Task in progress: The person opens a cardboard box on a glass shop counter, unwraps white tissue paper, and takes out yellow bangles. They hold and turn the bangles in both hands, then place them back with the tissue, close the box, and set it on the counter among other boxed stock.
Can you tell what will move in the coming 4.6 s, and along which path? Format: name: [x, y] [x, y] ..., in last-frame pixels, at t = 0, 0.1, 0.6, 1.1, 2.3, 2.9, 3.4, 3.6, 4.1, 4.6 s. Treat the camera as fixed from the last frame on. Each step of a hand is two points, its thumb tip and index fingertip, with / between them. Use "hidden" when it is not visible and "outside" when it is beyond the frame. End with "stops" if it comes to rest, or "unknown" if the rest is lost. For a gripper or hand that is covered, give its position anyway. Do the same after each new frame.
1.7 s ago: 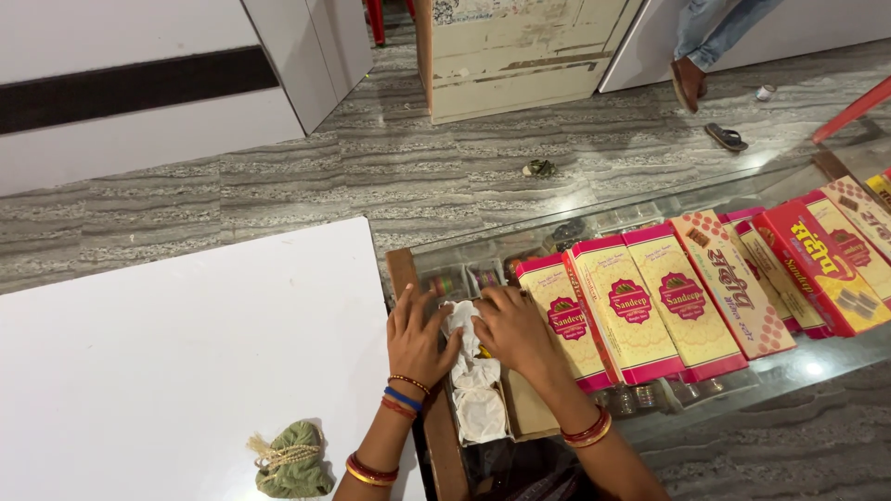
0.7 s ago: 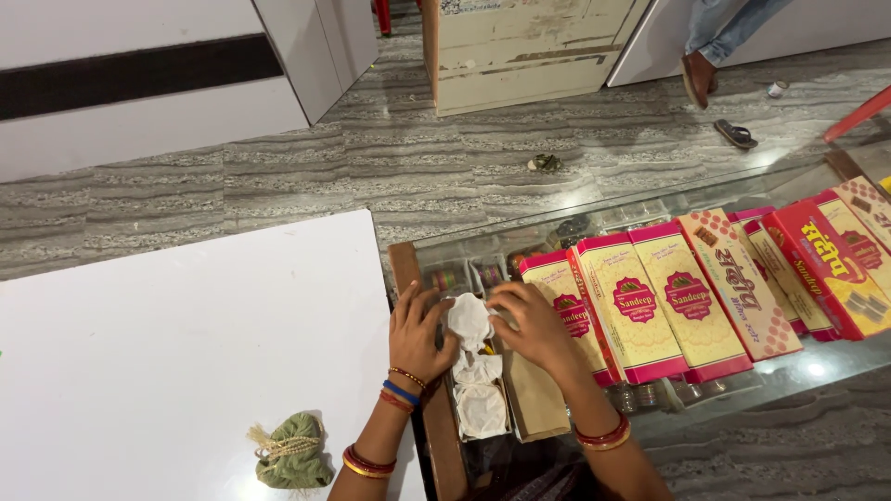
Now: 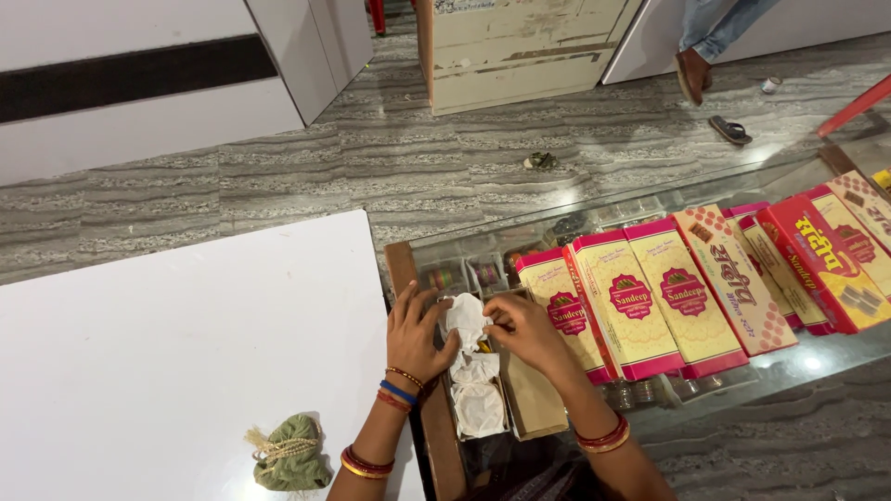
yellow bangles wrapped in white tissue: [466, 321] [464, 322] [462, 322] [461, 319] [456, 320] [455, 330] [451, 332] [449, 331] [462, 325] [464, 324]
right hand: [485, 330]/[487, 314] [485, 330]/[485, 316] [480, 335]/[487, 327] [467, 336]/[470, 319] [461, 337]/[454, 313] [457, 346]/[453, 321] [449, 342]/[447, 313] [451, 342]/[447, 315] [476, 330]/[473, 311] [485, 335]/[476, 320]

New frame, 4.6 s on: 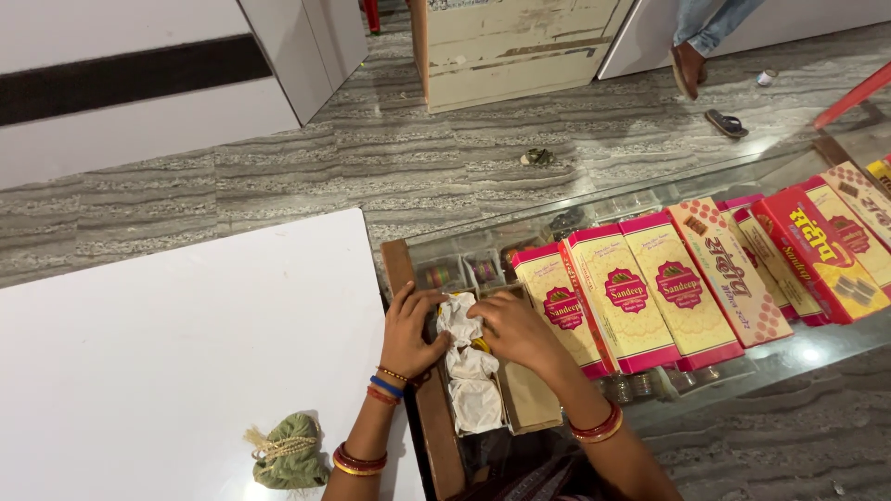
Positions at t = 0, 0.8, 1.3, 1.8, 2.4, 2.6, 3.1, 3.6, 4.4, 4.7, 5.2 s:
white and red printed cardboard box lid: [523, 379] [523, 379] [523, 379] [523, 379] [523, 379] [523, 379] [523, 379] [523, 379] [523, 379] [550, 322] [546, 318]
left hand: [446, 333]/[444, 299] [445, 334]/[444, 298] [446, 334]/[443, 296] [458, 335]/[446, 293] [461, 340]/[447, 292] [460, 340]/[445, 292] [455, 335]/[439, 287] [442, 322]/[439, 285] [422, 304]/[425, 281] stops
right hand: [482, 330]/[472, 314] [479, 325]/[485, 320] [479, 321]/[477, 300] [483, 370]/[484, 351] [481, 353]/[480, 333] [477, 337]/[477, 309] [483, 346]/[498, 301] [614, 388]/[630, 369] [538, 396]/[541, 362] [538, 388]/[545, 361] [526, 424]/[525, 409]

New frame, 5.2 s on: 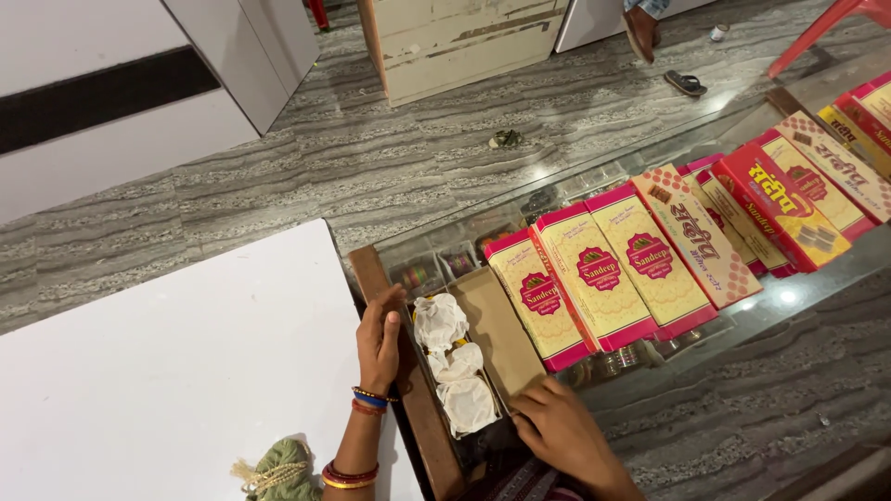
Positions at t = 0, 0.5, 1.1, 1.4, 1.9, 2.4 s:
white and red printed cardboard box lid: [500, 337] [519, 326] [441, 343] [464, 356] [468, 355] [461, 356]
left hand: [395, 311]/[396, 289] [406, 311]/[402, 286] [386, 326]/[404, 310] [417, 318]/[418, 325] [424, 317]/[427, 314] [431, 310]/[419, 313]
right hand: [516, 417]/[514, 402] [554, 403]/[554, 392] [495, 417]/[498, 375] [495, 442]/[508, 370] [505, 427]/[496, 384] [495, 429]/[486, 383]

